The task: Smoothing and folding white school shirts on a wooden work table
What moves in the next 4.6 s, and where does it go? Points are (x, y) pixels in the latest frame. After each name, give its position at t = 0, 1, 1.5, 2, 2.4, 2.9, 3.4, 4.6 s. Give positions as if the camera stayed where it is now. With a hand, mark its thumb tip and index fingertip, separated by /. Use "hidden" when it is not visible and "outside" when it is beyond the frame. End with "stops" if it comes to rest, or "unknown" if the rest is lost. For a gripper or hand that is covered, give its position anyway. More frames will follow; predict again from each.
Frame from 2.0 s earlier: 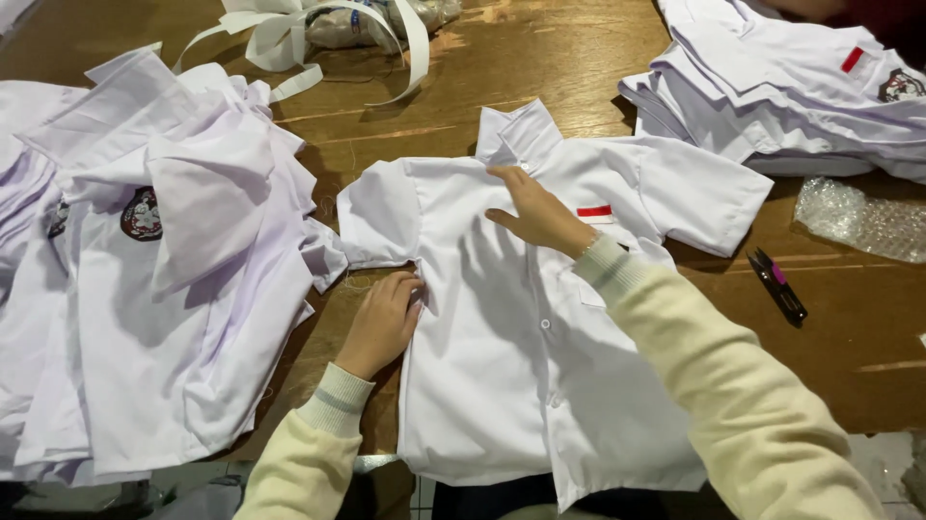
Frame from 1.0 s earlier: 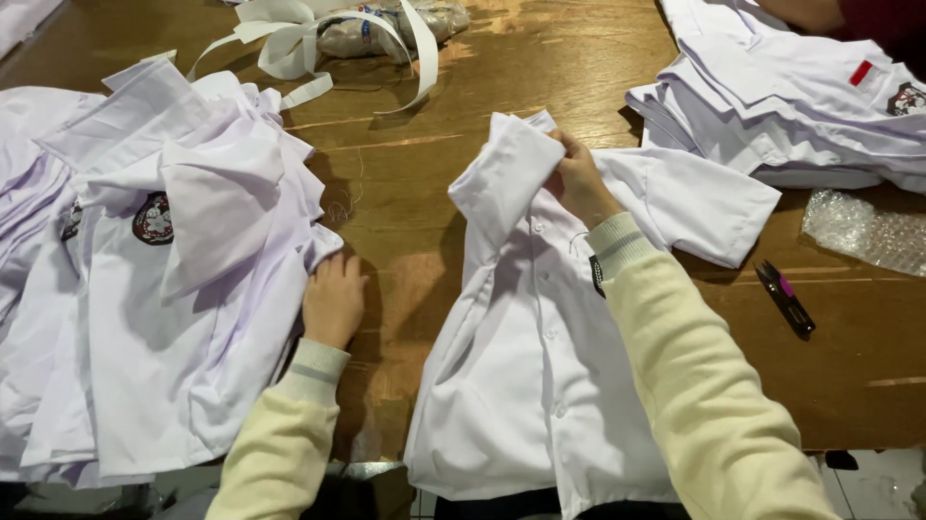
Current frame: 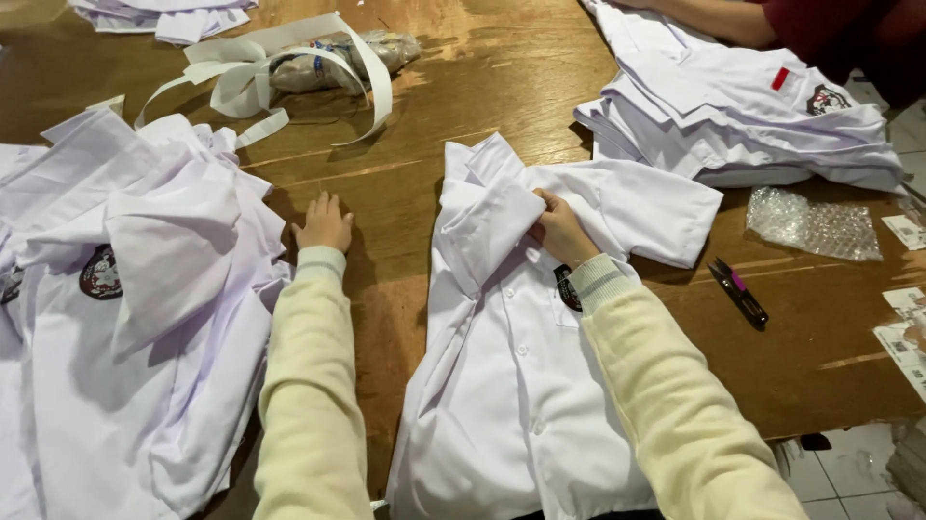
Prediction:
white short-sleeved school shirt: (524, 332) (521, 334) (521, 332) (520, 331) (525, 330) (517, 313) (509, 315) (525, 314)
left hand: (349, 210)/(334, 195) (286, 341)/(286, 343) (289, 362)/(294, 349) (301, 272)/(295, 282) (425, 217)/(414, 171) (341, 183)/(333, 178) (382, 201)/(379, 177) (549, 189)/(553, 180)
right hand: (523, 218)/(533, 208) (517, 223)/(520, 211) (522, 220)/(530, 215) (521, 223)/(516, 202) (511, 187)/(528, 117) (594, 158)/(609, 139) (540, 182)/(550, 132) (622, 298)/(651, 286)

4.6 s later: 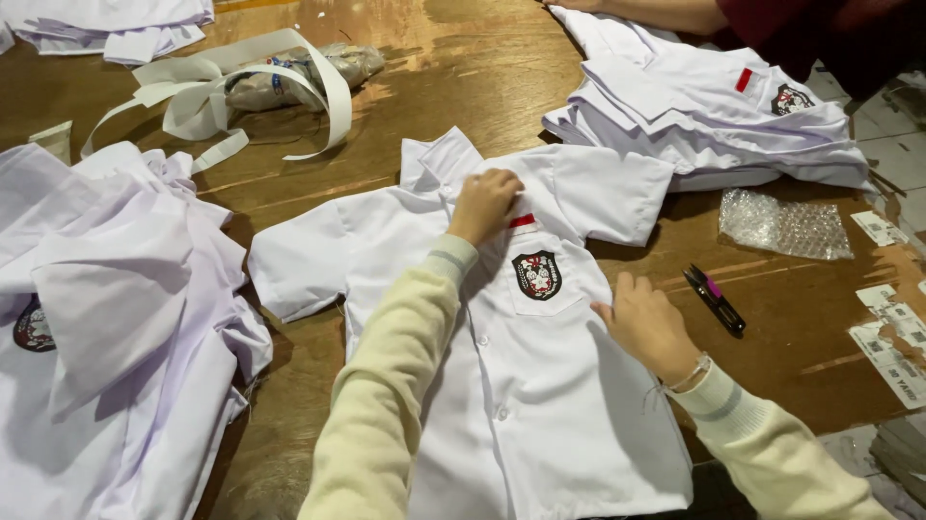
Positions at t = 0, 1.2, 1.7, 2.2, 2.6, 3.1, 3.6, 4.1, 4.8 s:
left hand: (518, 199)/(521, 190) (548, 210)/(550, 192) (586, 288)/(587, 231) (582, 265)/(571, 207) (553, 234)/(559, 223) (501, 214)/(510, 205) (462, 245)/(457, 225) (453, 276)/(445, 245) (356, 512)/outside
right hand: (596, 308)/(624, 294) (738, 474)/(735, 496) (604, 270)/(597, 251) (600, 262)/(603, 258) (616, 248)/(616, 242) (846, 216)/(850, 237) (607, 246)/(617, 206) (554, 263)/(576, 231) (633, 415)/(660, 388)

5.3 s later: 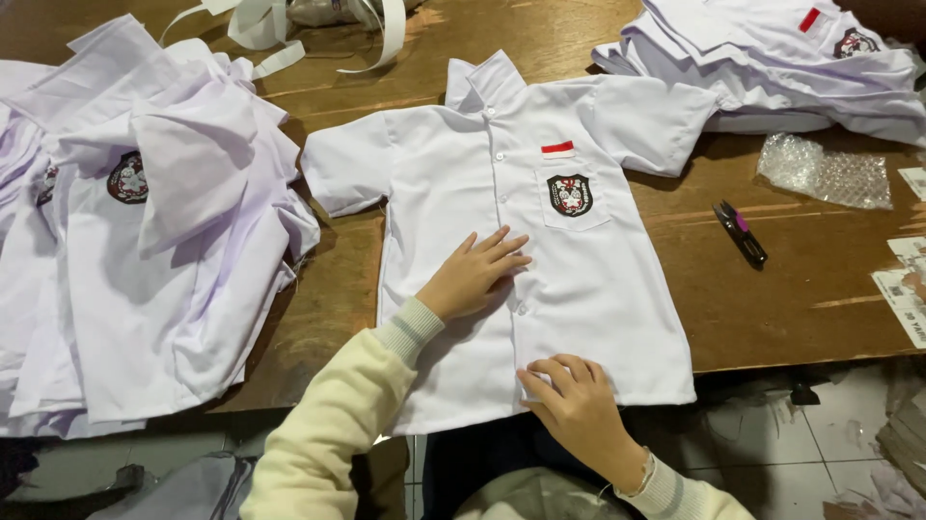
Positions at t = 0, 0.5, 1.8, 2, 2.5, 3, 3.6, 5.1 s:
left hand: (510, 278)/(528, 261) (499, 269)/(530, 246) (477, 136)/(478, 135) (486, 118)/(479, 124) (494, 113)/(486, 118) (498, 116)/(490, 98) (535, 152)/(517, 118) (579, 128)/(570, 99)
right hand: (525, 392)/(522, 375) (530, 397)/(524, 390) (521, 408)/(507, 371) (526, 395)/(514, 377) (523, 380)/(550, 400) (512, 383)/(517, 342) (494, 390)/(509, 324) (524, 385)/(530, 331)

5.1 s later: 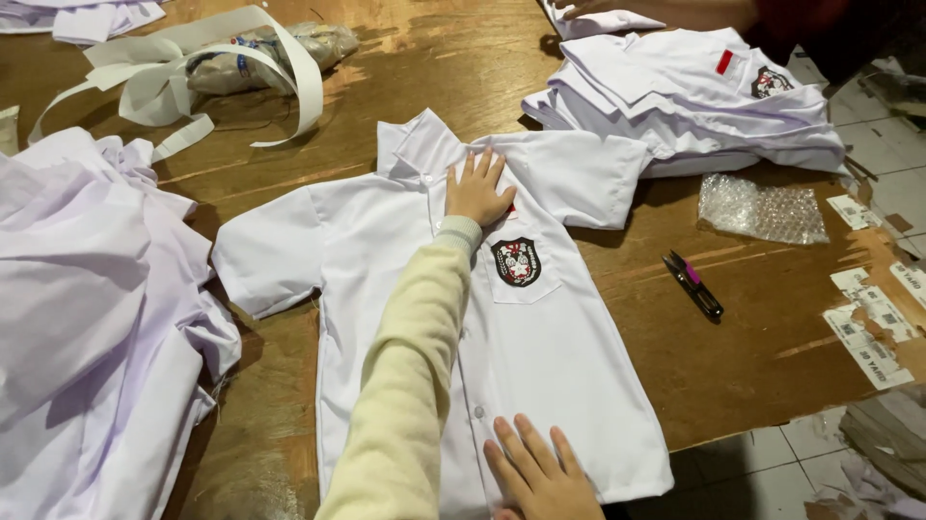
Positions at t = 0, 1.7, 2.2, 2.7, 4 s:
white short-sleeved school shirt: (470, 321) hidden hidden (411, 144) (471, 314)

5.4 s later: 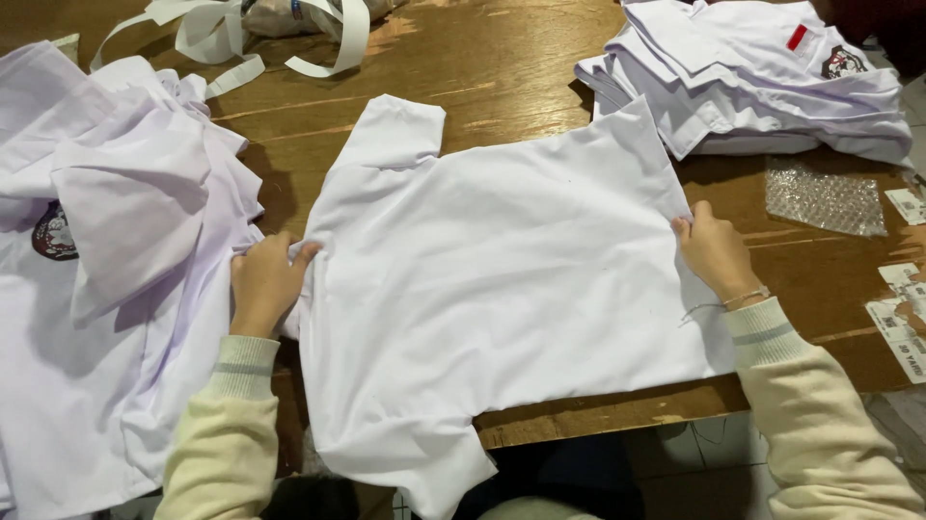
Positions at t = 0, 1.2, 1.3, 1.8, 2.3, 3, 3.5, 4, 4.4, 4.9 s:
left hand: (318, 246)/(297, 247) (335, 166)/(323, 176) (325, 165)/(312, 173) (324, 168)/(316, 170) (447, 157)/(449, 145) (356, 129)/(342, 134) (345, 137)/(333, 151) (348, 132)/(340, 122) (432, 138)/(419, 119) (418, 125)/(399, 108)
right hand: (675, 220)/(692, 219) (644, 149)/(668, 143) (645, 152)/(668, 144) (649, 144)/(671, 137) (602, 132)/(601, 115) (617, 122)/(625, 100) (588, 177)/(590, 152) (557, 187)/(558, 164) stops

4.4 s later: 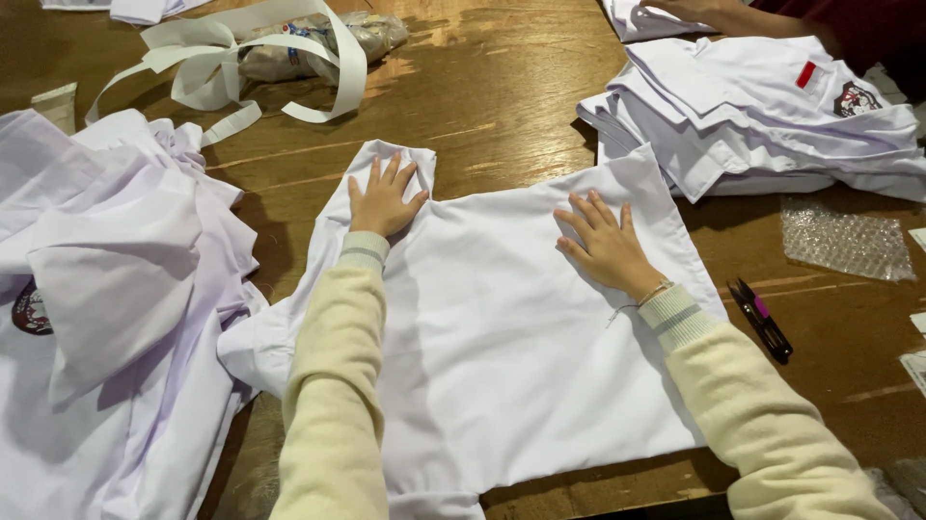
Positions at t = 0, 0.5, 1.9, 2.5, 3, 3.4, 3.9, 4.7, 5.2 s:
left hand: (426, 189)/(413, 167) (412, 174)/(392, 156) (474, 279)/(443, 245) (448, 364)/(422, 317) (445, 362)/(418, 318) (445, 362)/(418, 318) (442, 363)/(418, 315) (278, 446)/(281, 460) (299, 468)/(294, 476)
right hand: (558, 239)/(556, 213) (557, 240)/(555, 214) (604, 278)/(623, 244) (607, 377)/(617, 327) (648, 366)/(684, 333) (663, 371)/(712, 337) (691, 383)/(760, 349) (788, 413)/(804, 407) (758, 414)/(781, 433)

